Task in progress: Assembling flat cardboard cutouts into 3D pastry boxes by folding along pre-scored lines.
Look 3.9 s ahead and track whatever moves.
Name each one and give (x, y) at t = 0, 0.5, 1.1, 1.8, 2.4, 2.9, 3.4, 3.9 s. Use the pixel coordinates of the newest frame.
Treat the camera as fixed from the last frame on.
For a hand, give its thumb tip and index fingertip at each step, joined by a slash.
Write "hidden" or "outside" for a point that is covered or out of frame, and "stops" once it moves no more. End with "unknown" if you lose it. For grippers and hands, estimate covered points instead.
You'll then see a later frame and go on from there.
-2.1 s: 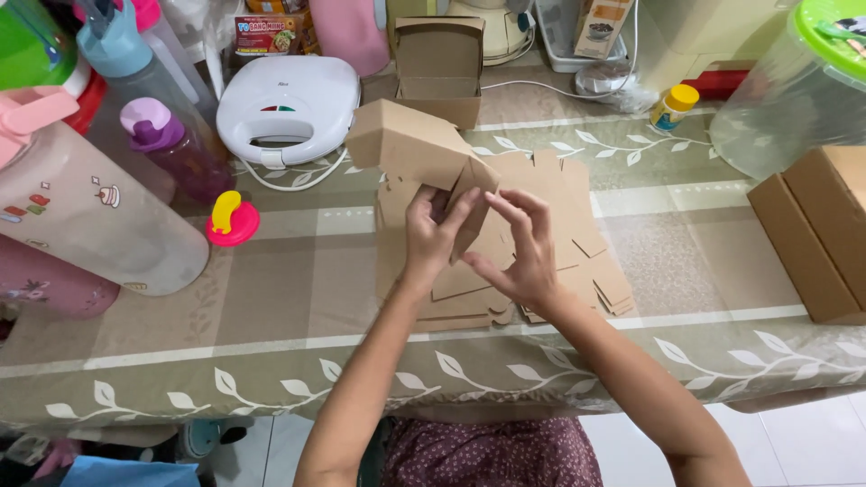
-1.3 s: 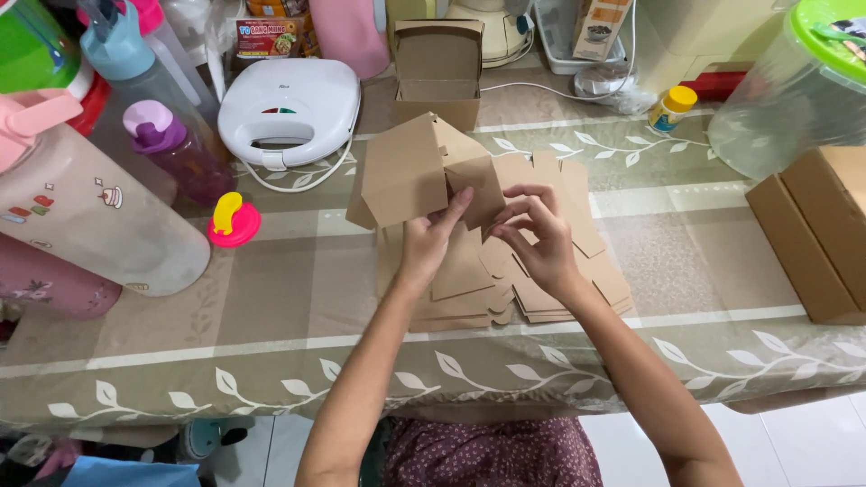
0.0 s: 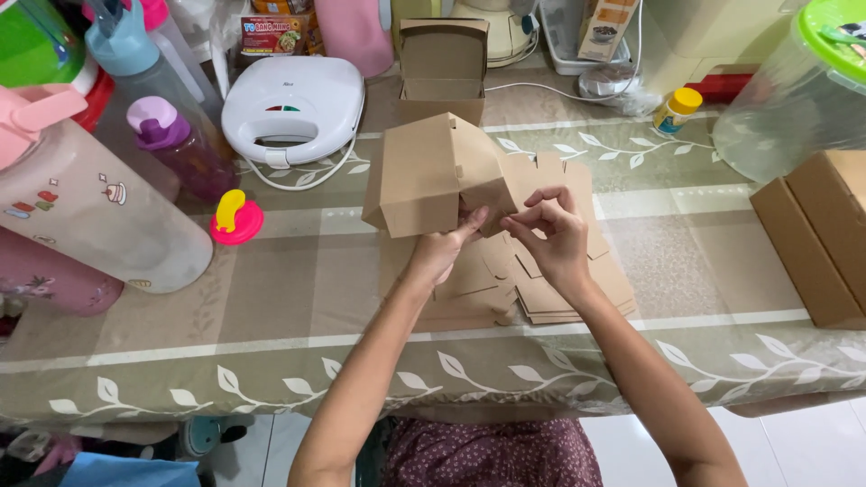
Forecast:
brown cardboard pastry box: (436, 176) (435, 180) (437, 182) (446, 191) stops
left hand: (489, 206)/(479, 202) (496, 207)/(487, 206) (506, 224)/(484, 203) (483, 207)/(481, 191) (486, 213)/(484, 197) (484, 216)/(483, 201) (484, 208)/(490, 204) (487, 197)/(496, 203)
right hand: (507, 220)/(515, 215) (508, 220)/(513, 217) (493, 231)/(492, 187) (509, 226)/(503, 226) (510, 226)/(502, 228) (503, 235)/(502, 230) (481, 258)/(492, 222) (485, 255)/(491, 223)

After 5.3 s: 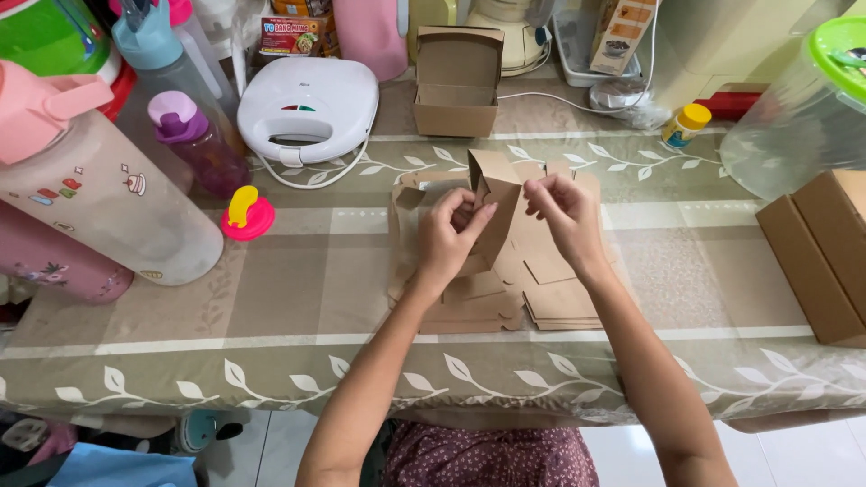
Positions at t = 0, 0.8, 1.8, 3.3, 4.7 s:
brown cardboard pastry box: (474, 210) (473, 195) (472, 195) stops
left hand: (495, 208)/(480, 209) (492, 206)/(483, 196) (502, 210)/(496, 208) (499, 215)/(497, 214) (469, 196)/(463, 201)
right hand: (526, 185)/(527, 195) (510, 202)/(524, 203) (522, 199)/(548, 185) (505, 207)/(513, 194) (490, 231)/(493, 219)

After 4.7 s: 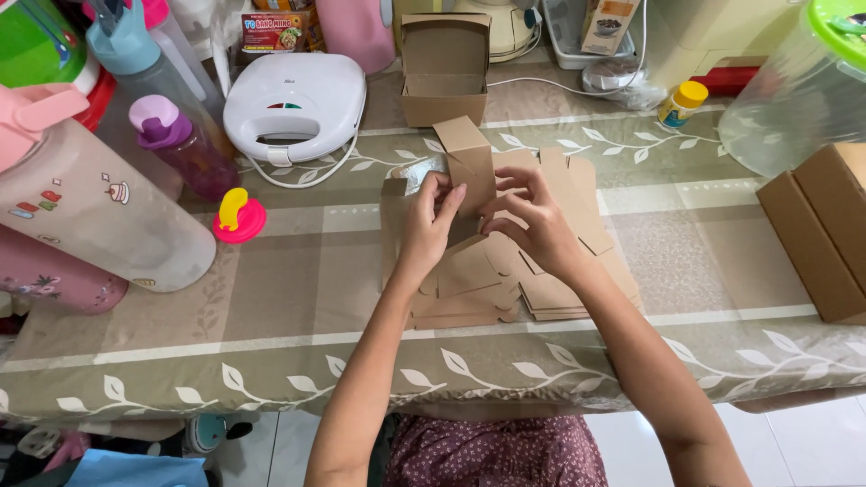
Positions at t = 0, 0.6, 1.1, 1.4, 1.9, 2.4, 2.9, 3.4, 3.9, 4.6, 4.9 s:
brown cardboard pastry box: (457, 183) (457, 183) (458, 179) (460, 179) (459, 174) (458, 175) (461, 187) (460, 187) (455, 188) (489, 178) (483, 171)
left hand: (459, 187)/(454, 193) (460, 191)/(448, 194) (476, 203)/(468, 205) (477, 205)/(473, 205) (478, 202)/(471, 206) (484, 212)/(470, 211) (489, 224)/(475, 225) (498, 232)/(466, 216) (497, 235)/(459, 203) (477, 243)/(462, 204) (463, 212)/(458, 189)
right hand: (482, 222)/(485, 210) (486, 227)/(487, 220) (492, 209)/(500, 207) (497, 214)/(503, 210) (496, 207)/(501, 190) (499, 204)/(509, 200) (495, 227)/(472, 178) (491, 228)/(469, 188) (482, 224)/(465, 192) (543, 197)/(539, 137) (542, 200)/(514, 157)

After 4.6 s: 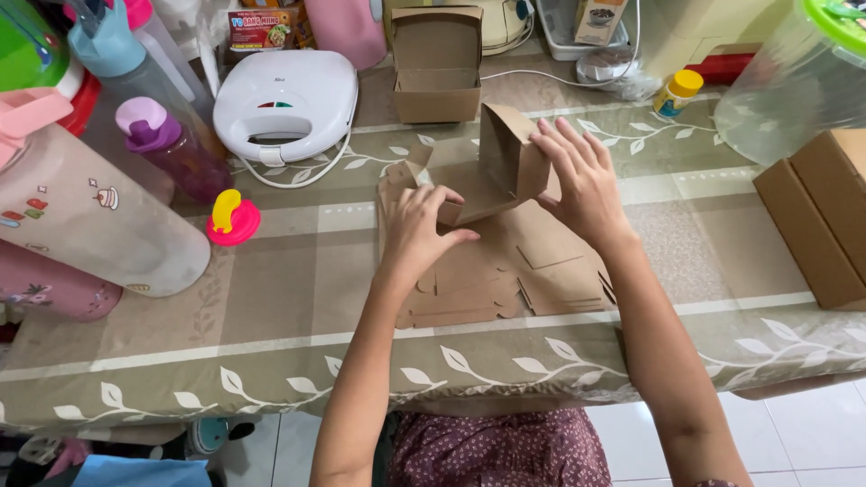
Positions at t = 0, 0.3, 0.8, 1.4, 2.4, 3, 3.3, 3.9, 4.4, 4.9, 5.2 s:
left hand: (474, 241)/(458, 203) (458, 210)/(453, 187) (464, 190)/(438, 171) (475, 202)/(481, 196) (479, 228)/(481, 223) (483, 263)/(471, 247) (479, 260)/(466, 248) (478, 257)/(474, 251) (501, 260)/(489, 256) (494, 249)/(498, 229) (503, 231)/(501, 240)
right hand: (538, 193)/(534, 133) (537, 196)/(508, 154) (496, 205)/(490, 206) (496, 207)/(495, 213) (494, 230)/(496, 223) (480, 241)/(478, 248) (479, 240)/(484, 249) (480, 239)/(480, 249) (476, 244)/(460, 239) (527, 227)/(520, 215) (523, 224)/(522, 217)

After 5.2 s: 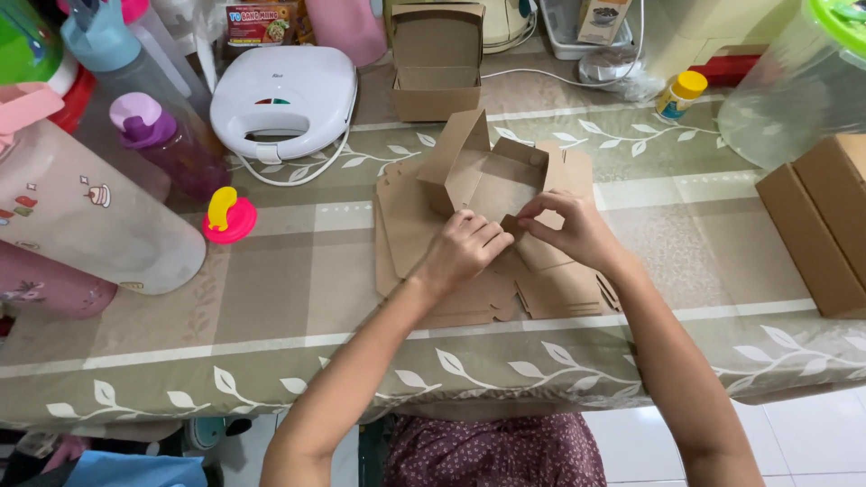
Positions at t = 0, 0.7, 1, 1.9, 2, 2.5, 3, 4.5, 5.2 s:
brown cardboard pastry box: (487, 173) (486, 173) (486, 174) (483, 174) (483, 173) (482, 172) (409, 169) (498, 209) (491, 210)
left hand: (503, 233)/(500, 241) (507, 237)/(500, 246) (506, 237)/(502, 242) (500, 261)/(501, 233) (503, 258)/(501, 232) (504, 250)/(498, 239) (467, 190)/(455, 193) (454, 200)/(450, 190) (454, 198)/(439, 203)
right hand: (523, 226)/(523, 219) (516, 224)/(510, 223) (515, 225)/(508, 223) (506, 234)/(506, 236) (507, 234)/(508, 235) (510, 233)/(512, 232) (493, 234)/(514, 157) (530, 190)/(531, 175) (536, 200)/(554, 176)

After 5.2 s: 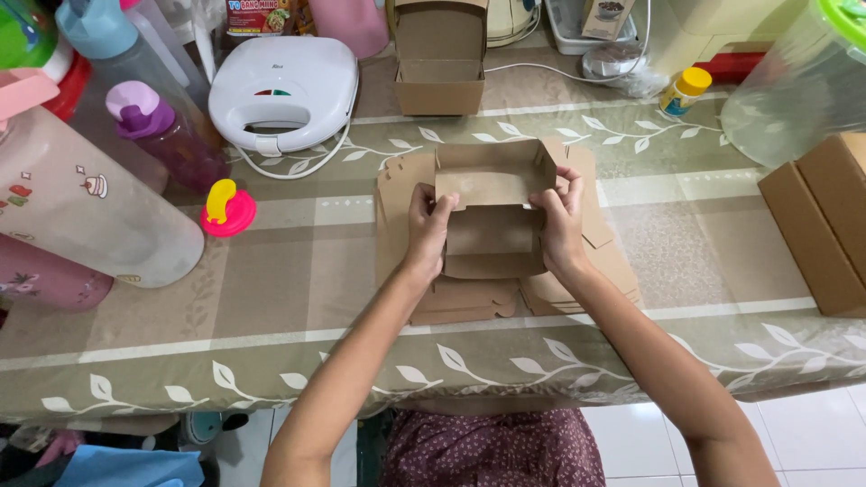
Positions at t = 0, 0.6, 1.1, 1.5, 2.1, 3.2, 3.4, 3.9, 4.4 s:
brown cardboard pastry box: (494, 207) (479, 183) (445, 189) (446, 187) (454, 220) (409, 185) (407, 189) (415, 196) (419, 200)
nested brown cardboard pastry boxes: (440, 55) (440, 55) (442, 55) (453, 43) (431, 114) (463, 143) (461, 150) (465, 154) (468, 154)
left hand: (457, 195)/(441, 199) (445, 170)/(422, 177) (409, 182)/(388, 193) (404, 185)/(396, 187) (400, 186)/(408, 184) (401, 181)/(409, 171) (399, 181)/(409, 174) (407, 184)/(415, 180) (411, 187)/(420, 188)
right hand: (538, 198)/(556, 174) (512, 166)/(537, 142) (454, 105)/(443, 78) (470, 97)/(476, 91) (475, 174)/(468, 173) (459, 220)/(471, 213) (459, 223)/(460, 210) (473, 220)/(468, 210) (474, 224)/(475, 223)

